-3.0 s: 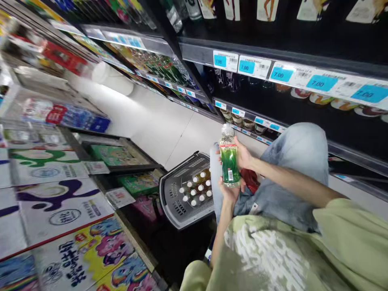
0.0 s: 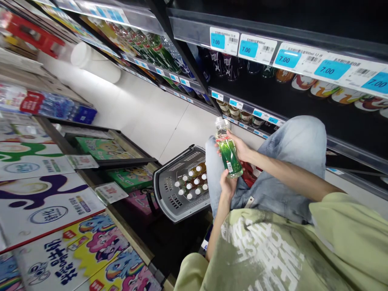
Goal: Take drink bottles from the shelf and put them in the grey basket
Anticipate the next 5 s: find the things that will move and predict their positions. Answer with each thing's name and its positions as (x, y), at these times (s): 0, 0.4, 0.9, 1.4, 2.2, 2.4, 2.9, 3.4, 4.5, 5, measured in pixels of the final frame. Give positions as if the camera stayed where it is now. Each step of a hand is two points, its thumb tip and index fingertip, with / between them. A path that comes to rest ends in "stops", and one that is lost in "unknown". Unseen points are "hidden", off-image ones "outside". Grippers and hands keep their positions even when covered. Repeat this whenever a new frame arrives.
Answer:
green-label drink bottle: (229, 152) (229, 151) (229, 151) (229, 152) (231, 155) (231, 154) (232, 154) (234, 158) (214, 187) (213, 183)
left hand: (225, 164)/(237, 162) (227, 167)/(234, 160) (227, 167)/(232, 158) (227, 167)/(232, 161) (239, 177)/(235, 163) (237, 177)/(237, 164) (241, 170)/(239, 163) (242, 175)/(232, 160) (189, 185)/(190, 188) (191, 186)/(191, 187)
right hand: (224, 132)/(216, 143) (224, 130)/(215, 142) (226, 129)/(218, 139) (228, 129)/(220, 139) (230, 135)/(222, 143) (232, 133)/(221, 142) (224, 140)/(220, 135) (225, 144)/(221, 145) (231, 193)/(220, 183) (229, 180)/(217, 173)

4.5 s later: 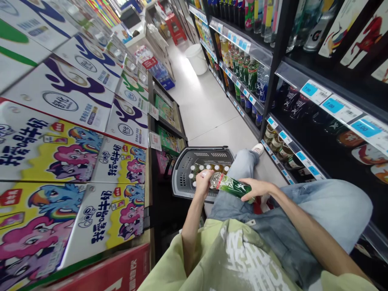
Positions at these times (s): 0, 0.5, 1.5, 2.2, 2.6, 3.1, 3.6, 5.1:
green-label drink bottle: (230, 186) (230, 183) (227, 199) (202, 178) (215, 158) (220, 158) (224, 164) (224, 162)
left hand: (215, 170)/(212, 174) (215, 173)/(212, 174) (202, 207)/(205, 197) (188, 181)/(185, 177) (209, 161)/(209, 157) (220, 159)/(220, 155) (223, 168)/(223, 162) (225, 162)/(225, 158)
right hand: (242, 200)/(236, 187) (244, 191)/(238, 177) (243, 211)/(235, 193) (260, 176)/(257, 169) (260, 179)/(258, 173) (258, 181)/(258, 178) (259, 182)/(258, 179) (254, 184)/(256, 182)

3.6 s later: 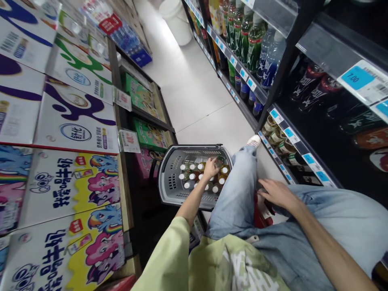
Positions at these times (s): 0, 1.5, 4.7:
left hand: (217, 169)/(217, 161) (220, 160)/(219, 155) (247, 152)/(245, 151)

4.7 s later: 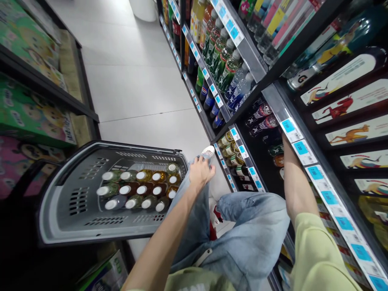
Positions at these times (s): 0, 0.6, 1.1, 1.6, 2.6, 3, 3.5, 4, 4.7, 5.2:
purple-label drink bottle: (264, 125) (266, 138) (269, 149) (253, 165) (232, 171) (234, 172) (230, 171) stops
left hand: (211, 165)/(207, 164) (211, 165)/(207, 164) (210, 165)/(207, 164) (211, 168)/(208, 159) (215, 184)/(215, 166) stops

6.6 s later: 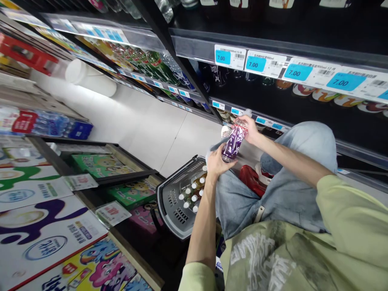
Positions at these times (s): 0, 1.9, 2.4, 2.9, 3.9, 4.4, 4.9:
purple-label drink bottle: (235, 139) (234, 137) (235, 138) (234, 139) (234, 191) (239, 217) (232, 214)
left hand: (235, 160)/(226, 143) (231, 157)/(223, 141) (233, 158)/(224, 141) (235, 159)/(225, 142) (244, 188)/(237, 184) (213, 232)/(212, 230) unknown
right hand: (237, 116)/(239, 118) (236, 112)/(238, 117) (235, 119)/(237, 119) (231, 123)/(232, 121) (241, 194)/(227, 184) (266, 221)/(244, 209) (252, 209)/(234, 200)

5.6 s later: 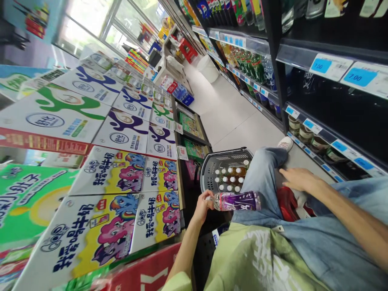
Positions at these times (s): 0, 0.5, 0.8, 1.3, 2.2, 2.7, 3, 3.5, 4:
purple-label drink bottle: (235, 201) (226, 173) (226, 162) (231, 162) (238, 165) (237, 162) (236, 161) stops
left hand: (211, 204)/(212, 199) (210, 178)/(208, 174) (222, 162)/(220, 159) (230, 162)/(229, 160) (238, 165)/(237, 162) unknown
right hand: (285, 181)/(282, 174) (268, 179)/(263, 173) (270, 179)/(263, 173) (271, 177)/(263, 169) (271, 175)/(265, 169) (270, 175)/(268, 167) (269, 175)/(273, 167) (273, 175)/(275, 171) (274, 164)/(276, 166)

